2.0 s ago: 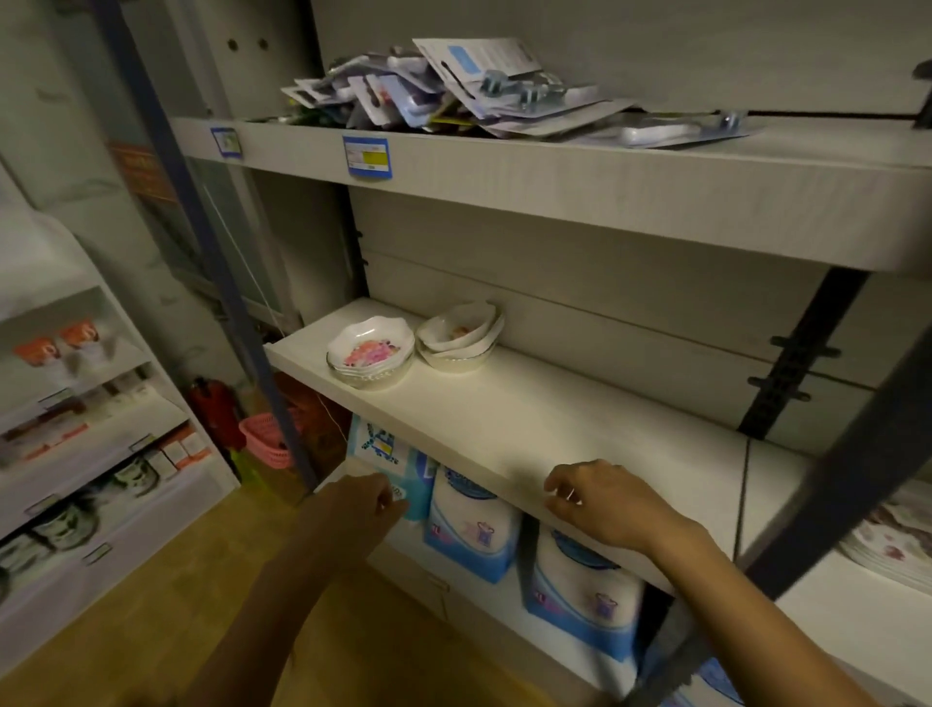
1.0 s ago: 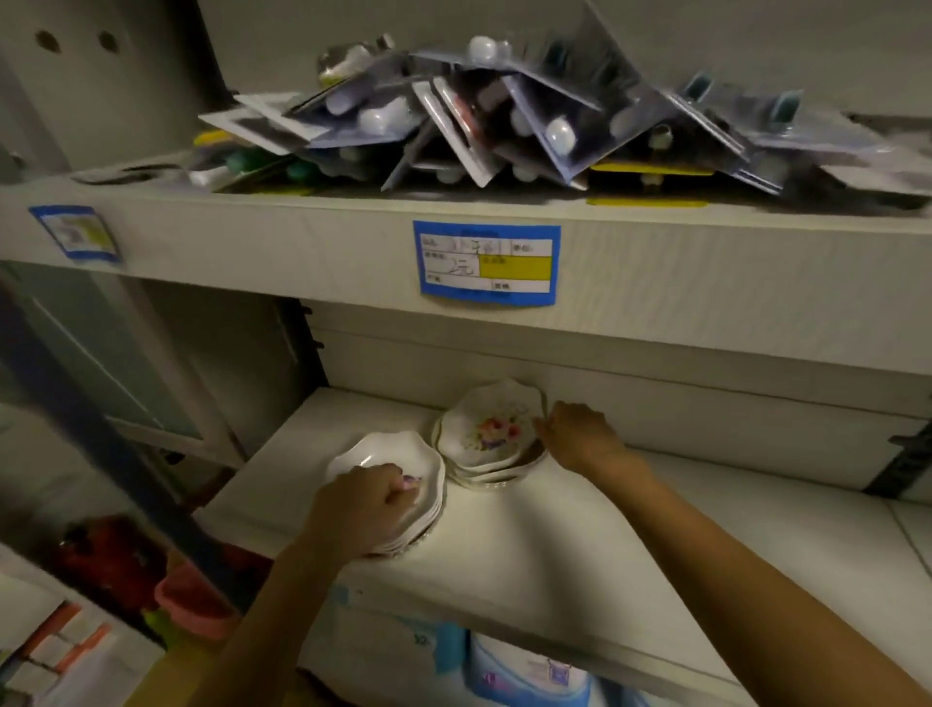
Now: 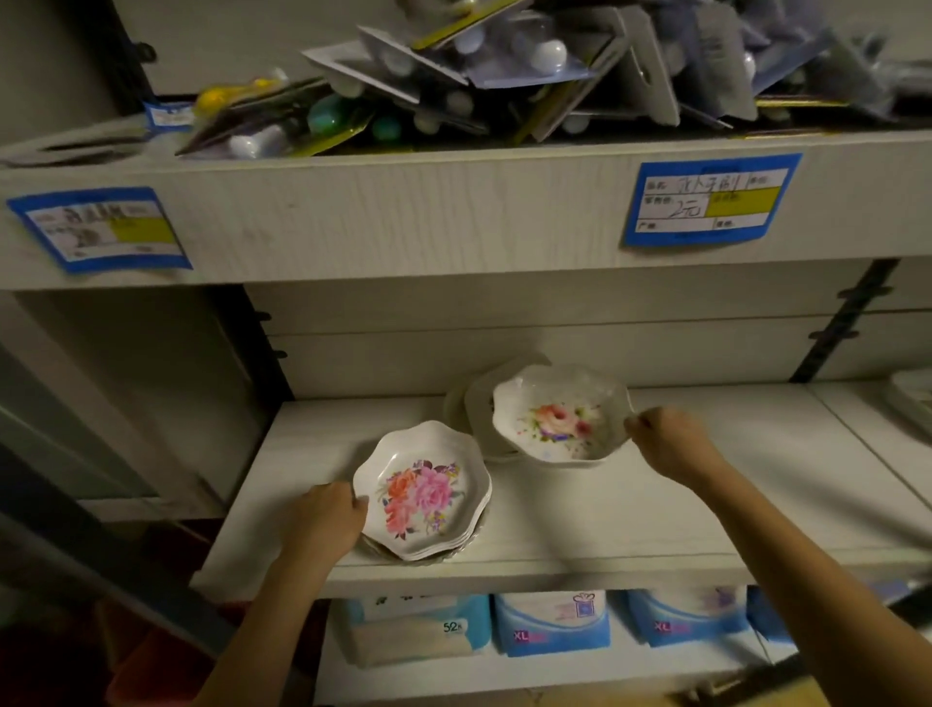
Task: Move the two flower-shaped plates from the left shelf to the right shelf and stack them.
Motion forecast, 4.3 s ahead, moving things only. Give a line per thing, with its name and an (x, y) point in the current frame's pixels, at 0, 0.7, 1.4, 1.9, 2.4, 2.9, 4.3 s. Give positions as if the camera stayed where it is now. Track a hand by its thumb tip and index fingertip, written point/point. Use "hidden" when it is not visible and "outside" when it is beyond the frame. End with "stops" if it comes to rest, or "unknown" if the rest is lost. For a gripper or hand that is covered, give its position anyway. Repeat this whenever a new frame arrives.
flower-shaped plate with pink and orange peonies: (422, 488) (411, 483) (648, 504) outside outside outside outside
flower-shaped plate with small multicolored bouquet: (562, 415) (608, 468) outside outside outside outside outside
left hand: (363, 484)/(349, 498) (351, 488)/(349, 509) (625, 509)/(657, 532) outside outside outside outside
right hand: (631, 416)/(648, 450) (687, 482)/(697, 524) outside outside outside outside outside

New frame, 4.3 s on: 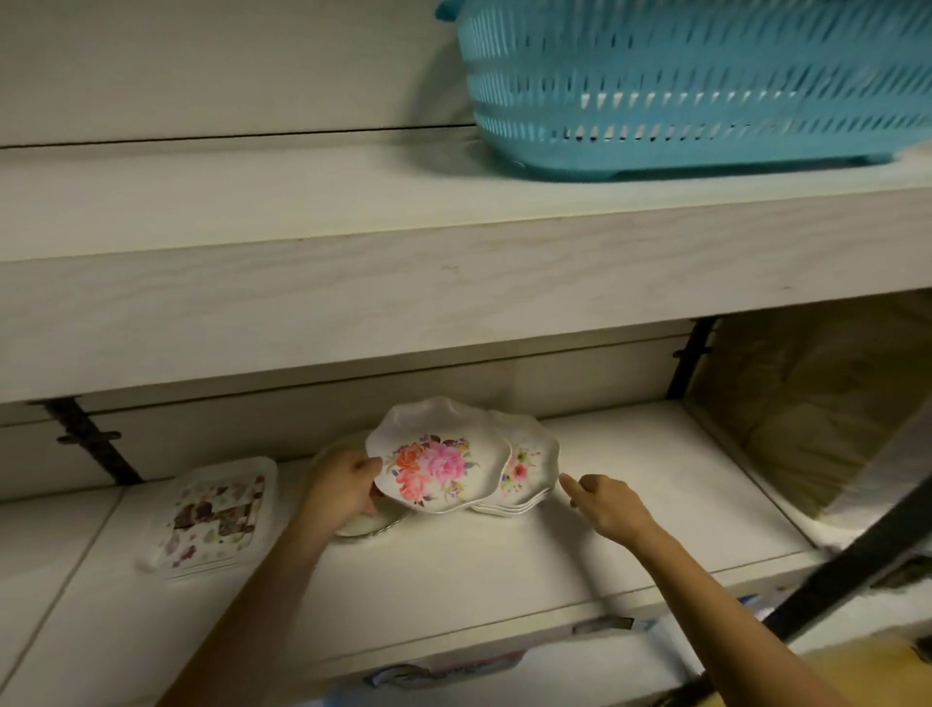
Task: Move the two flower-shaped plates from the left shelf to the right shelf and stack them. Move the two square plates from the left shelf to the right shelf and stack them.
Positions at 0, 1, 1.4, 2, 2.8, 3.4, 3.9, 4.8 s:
flower-shaped plate with pink and orange peonies: (437, 456) (498, 450) (483, 457) stops
left hand: (375, 459)/(383, 480) (441, 438)/(430, 465) (322, 504)/(310, 520) outside outside outside outside outside
right hand: (559, 470)/(573, 505) (572, 490)/(581, 522) (428, 508)/(444, 520) outside outside outside outside outside

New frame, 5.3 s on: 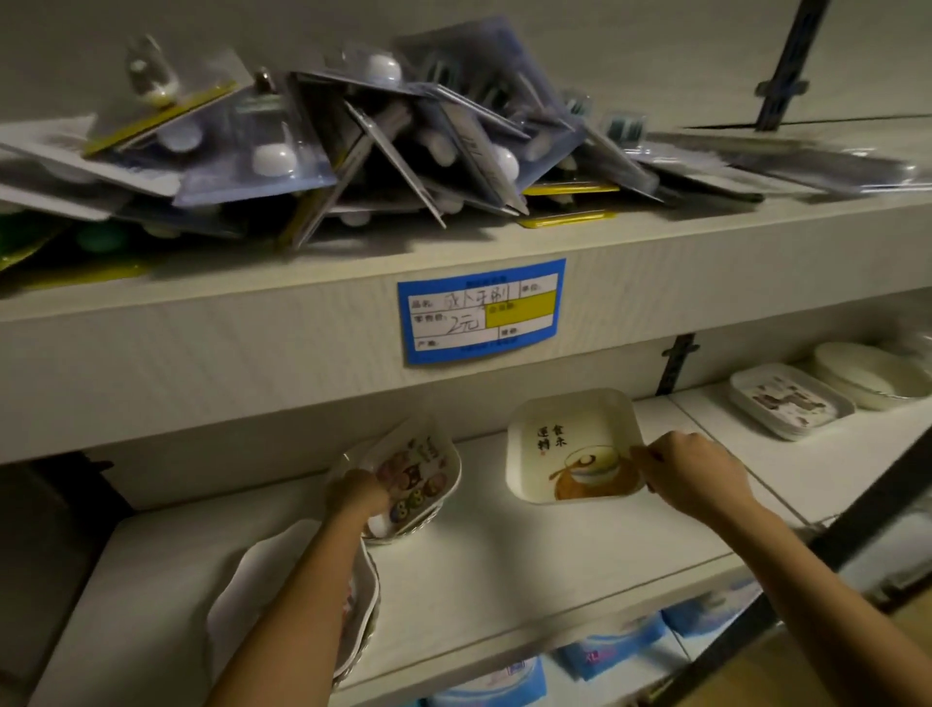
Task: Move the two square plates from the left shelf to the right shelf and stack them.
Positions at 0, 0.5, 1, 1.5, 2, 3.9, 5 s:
square plate with Chinese text and rice bowl picture: (575, 448) (613, 473) (812, 555) outside outside (809, 387) hidden
square plate with cartoon owls: (411, 475) (433, 459) (595, 527) (903, 619) outside (886, 430) (776, 392)
left hand: (382, 491)/(368, 495) (387, 461)/(386, 467) (561, 515)/(550, 521) (911, 609)/(890, 618) outside (902, 440)/(930, 452) (829, 388)/(807, 396)
right hand: (632, 442)/(646, 475) (675, 479)/(684, 513) (900, 579)/(919, 646) outside outside (872, 371)/(861, 381) outside

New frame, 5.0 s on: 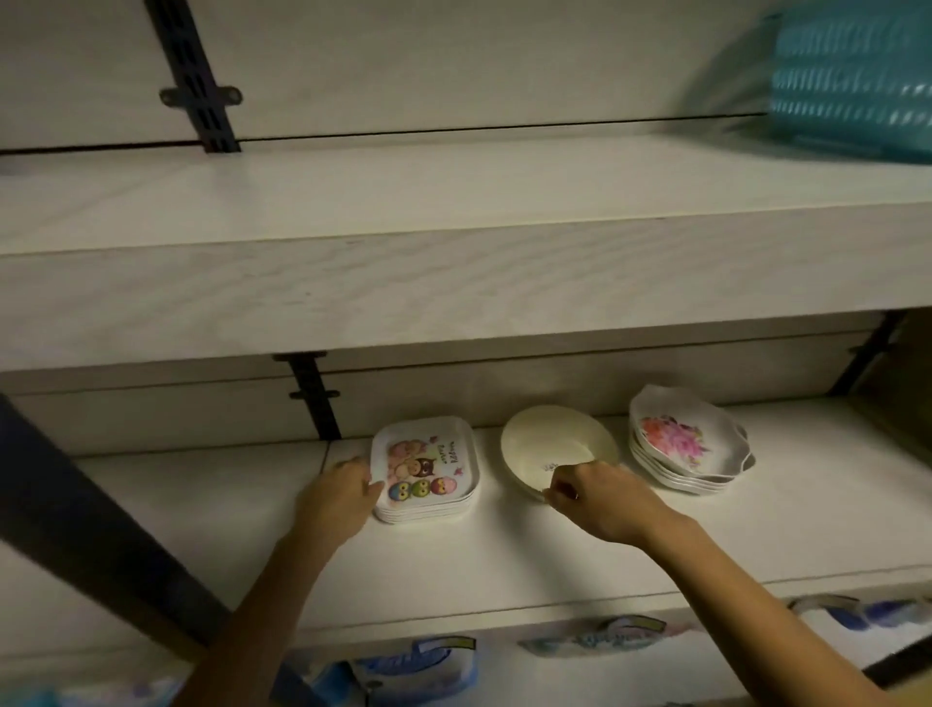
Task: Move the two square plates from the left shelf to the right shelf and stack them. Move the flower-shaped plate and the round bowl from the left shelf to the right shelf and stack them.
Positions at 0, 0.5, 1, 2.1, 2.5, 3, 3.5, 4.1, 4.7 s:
left hand: (379, 473)/(367, 477) (300, 616)/(289, 630) outside outside outside outside outside outside outside
right hand: (544, 483)/(557, 496) (425, 537)/(432, 541) outside/(171, 689) outside outside outside outside outside outside

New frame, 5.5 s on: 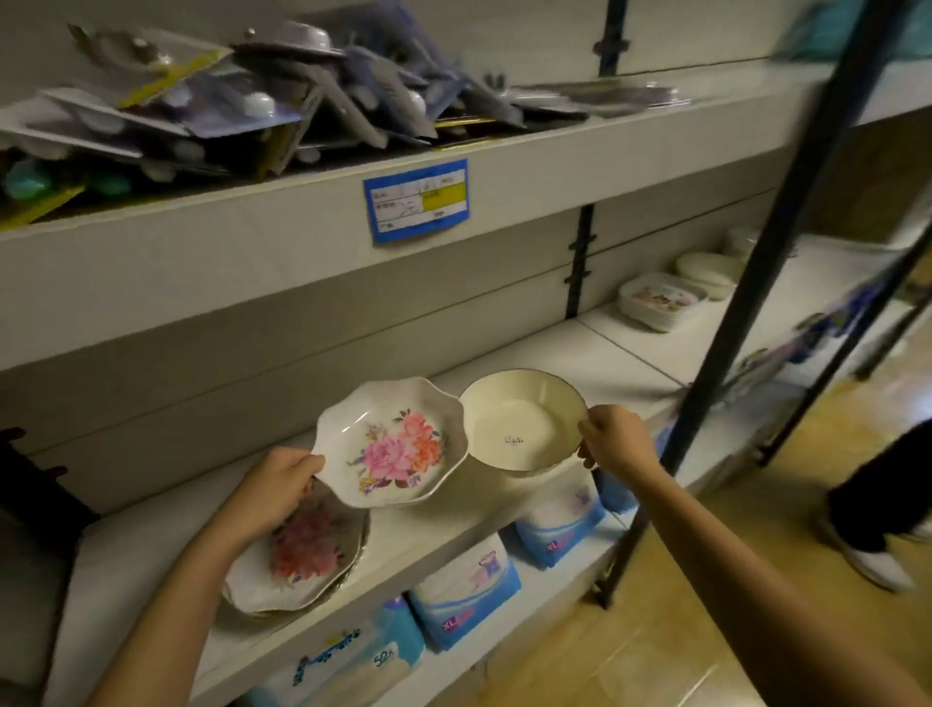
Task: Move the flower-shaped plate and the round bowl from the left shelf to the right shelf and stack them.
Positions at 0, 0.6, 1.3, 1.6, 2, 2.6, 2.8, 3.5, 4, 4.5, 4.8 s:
flower-shaped plate with pink and orange peonies: (390, 442) (684, 419) (829, 344) (806, 298) (766, 280) (745, 280) (752, 261) (759, 239) (754, 250) stops
round cream bowl with dark rim: (523, 421) (840, 426) outside outside (833, 276) (725, 262) (713, 270) stops
left hand: (320, 458)/(310, 478) (636, 414)/(643, 428) (797, 333)/(810, 342) (785, 290)/(800, 300) (758, 283)/(783, 290) (745, 291)/(777, 295) (759, 261)/(777, 276) (756, 232)/(773, 232) (761, 231)/(757, 248) (788, 237)/(794, 252) (795, 252)/(802, 266)
right hand: (584, 419)/(580, 440) outside/(922, 451) outside outside (897, 262)/(885, 269) (779, 252)/(779, 261) (769, 258)/(761, 266) (857, 236)/(855, 237) (848, 229)/(845, 232) (827, 233)/(835, 236) (815, 245)/(822, 253)

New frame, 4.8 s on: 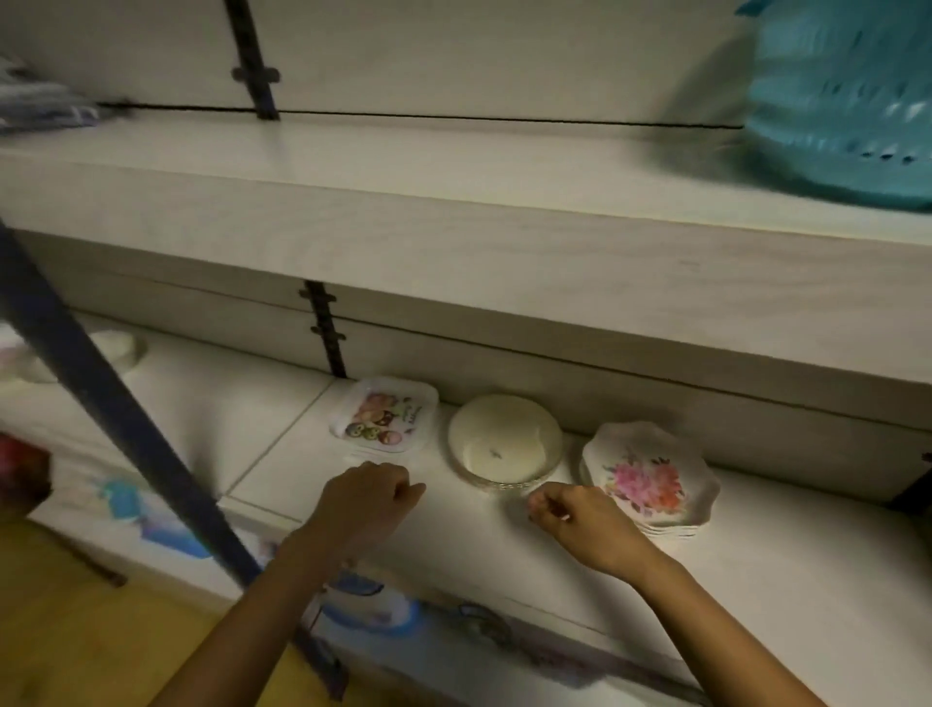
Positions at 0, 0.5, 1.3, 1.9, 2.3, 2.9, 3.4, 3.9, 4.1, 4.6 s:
round cream bowl with dark rim: (102, 351) (102, 351) (102, 351) (102, 351) (102, 351) (57, 384) (28, 402) (16, 407) (11, 406) outside
left hand: (420, 477)/(395, 502) (95, 542)/(75, 571) outside outside outside outside outside outside outside outside
right hand: (528, 506)/(535, 529) (240, 525)/(243, 515) outside outside/(14, 384) (19, 382)/(52, 396) outside/(5, 405) outside outside outside outside

